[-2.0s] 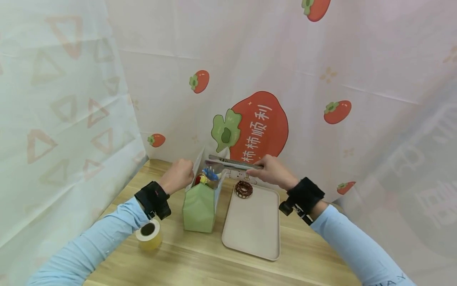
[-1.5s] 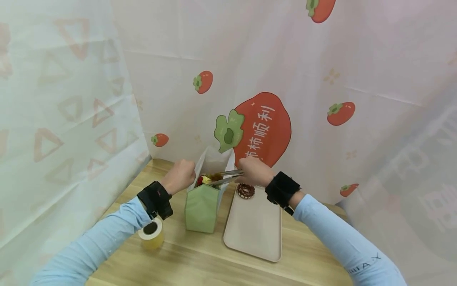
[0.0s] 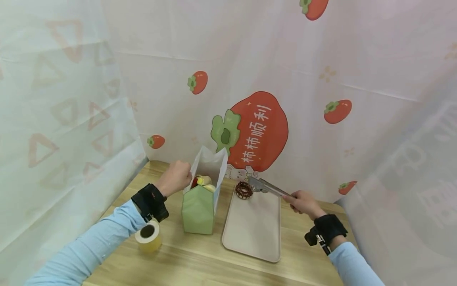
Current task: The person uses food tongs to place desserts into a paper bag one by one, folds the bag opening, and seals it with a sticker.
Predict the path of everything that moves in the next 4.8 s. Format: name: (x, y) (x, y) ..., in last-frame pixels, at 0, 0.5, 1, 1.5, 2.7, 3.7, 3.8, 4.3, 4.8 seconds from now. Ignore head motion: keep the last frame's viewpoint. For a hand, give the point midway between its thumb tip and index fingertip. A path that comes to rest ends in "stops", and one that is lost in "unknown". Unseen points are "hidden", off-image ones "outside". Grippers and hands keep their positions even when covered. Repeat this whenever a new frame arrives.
metal food tongs: (272, 189) (262, 191) (262, 194) (264, 190) (237, 166) (228, 167) (228, 165) (266, 171) (269, 220)
chocolate sprinkled donut: (243, 190) (243, 190) (242, 189) (245, 186) (208, 172) (207, 183) stops
right hand: (283, 203) (271, 203) (267, 206) (272, 205) (250, 175) (246, 176) (246, 174) (277, 193) (270, 240)

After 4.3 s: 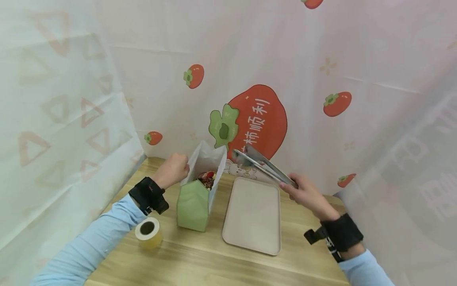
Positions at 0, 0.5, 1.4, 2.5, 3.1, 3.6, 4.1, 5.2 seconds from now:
metal food tongs: (266, 168) (268, 215) (265, 219) (268, 227) stops
landscape-print paper bag: (198, 195) (198, 195) (196, 194) (203, 192) (203, 193) (216, 216) (231, 271) (242, 270)
left hand: (180, 169) (181, 169) (186, 172) (191, 187) (177, 183) (187, 190) (207, 236) (229, 252)
right hand: (277, 189) (270, 234) (270, 233) (201, 158) (213, 163) (240, 191) (258, 248) (264, 260)

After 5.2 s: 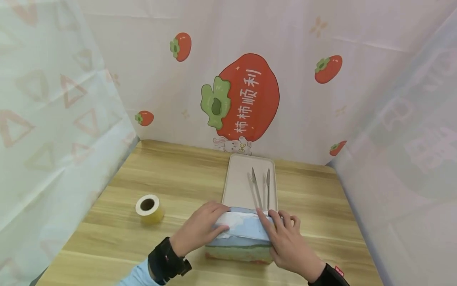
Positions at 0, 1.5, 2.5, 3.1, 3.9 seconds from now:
landscape-print paper bag: (240, 235) (250, 235) (250, 235) (245, 236) (252, 234)
left hand: (227, 220) (246, 221) (246, 222) (225, 215) (225, 214)
right hand: (260, 225) (259, 223) (264, 222) (262, 224) (270, 225)

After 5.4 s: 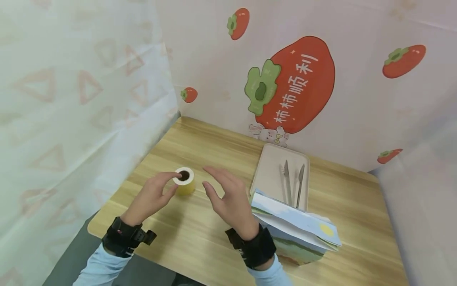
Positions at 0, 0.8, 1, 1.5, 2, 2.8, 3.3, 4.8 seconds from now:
right hand: (199, 177) (193, 163) (189, 172) (180, 176) (181, 178) stops

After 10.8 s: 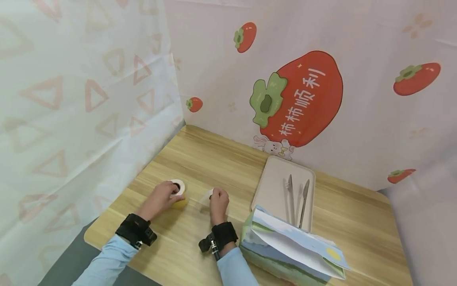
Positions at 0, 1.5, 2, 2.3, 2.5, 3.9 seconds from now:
yellow sticker: (208, 196) (196, 196) (192, 186) (194, 165) (217, 166) (319, 221)
left hand: (176, 198) (191, 195) (189, 185) (200, 179) (221, 181) (276, 225)
right hand: (211, 195) (192, 186) (186, 174) (188, 150) (215, 153) (318, 203)

